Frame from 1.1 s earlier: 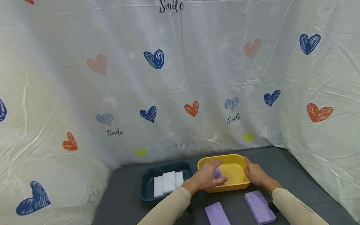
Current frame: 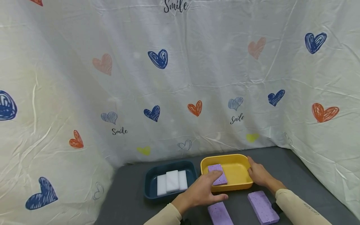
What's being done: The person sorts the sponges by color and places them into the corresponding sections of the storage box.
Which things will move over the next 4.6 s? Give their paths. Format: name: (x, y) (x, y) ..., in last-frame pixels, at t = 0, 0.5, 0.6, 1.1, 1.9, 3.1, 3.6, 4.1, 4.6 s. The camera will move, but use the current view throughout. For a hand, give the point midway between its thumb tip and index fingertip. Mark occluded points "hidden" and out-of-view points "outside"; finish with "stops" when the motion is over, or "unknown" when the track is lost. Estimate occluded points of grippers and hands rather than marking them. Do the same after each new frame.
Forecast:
purple sponge: (220, 215) (220, 215) (220, 215) (220, 215) (224, 217) (226, 217) (227, 200) (227, 178) (229, 172)
left hand: (214, 181) (215, 191) (215, 193) (214, 203) (213, 213) (215, 212) (219, 196) (217, 175) (218, 168)

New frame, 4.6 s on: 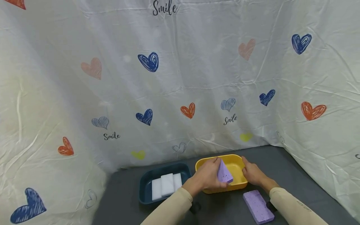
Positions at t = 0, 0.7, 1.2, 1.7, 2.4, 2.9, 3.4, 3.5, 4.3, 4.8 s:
purple sponge: (223, 173) (228, 170) (230, 170) (231, 171) (232, 174) stops
left hand: (213, 169) (217, 166) (219, 166) (221, 168) (220, 170) (220, 172) (223, 168) (224, 168) (220, 167) (223, 172)

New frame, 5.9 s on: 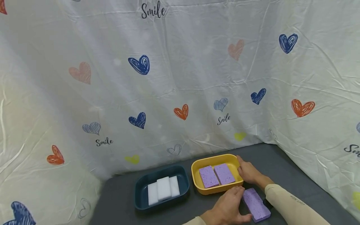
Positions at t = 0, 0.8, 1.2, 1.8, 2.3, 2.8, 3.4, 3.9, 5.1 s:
purple sponge: (256, 204) (256, 204) (257, 204) (257, 205) (255, 206) (251, 208) (245, 206) (235, 190) (220, 170)
left hand: (236, 198) (241, 202) (242, 202) (242, 202) (240, 203) (235, 205) (231, 204) (222, 189) (207, 168)

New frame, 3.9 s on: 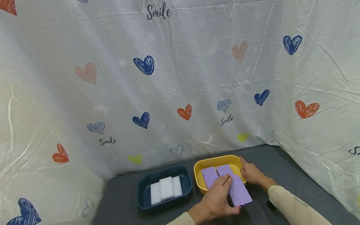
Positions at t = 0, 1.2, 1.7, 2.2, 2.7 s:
purple sponge: (238, 191) (223, 170) (222, 172) (221, 174) hidden
left hand: (225, 190) (210, 169) (209, 171) (208, 173) unknown

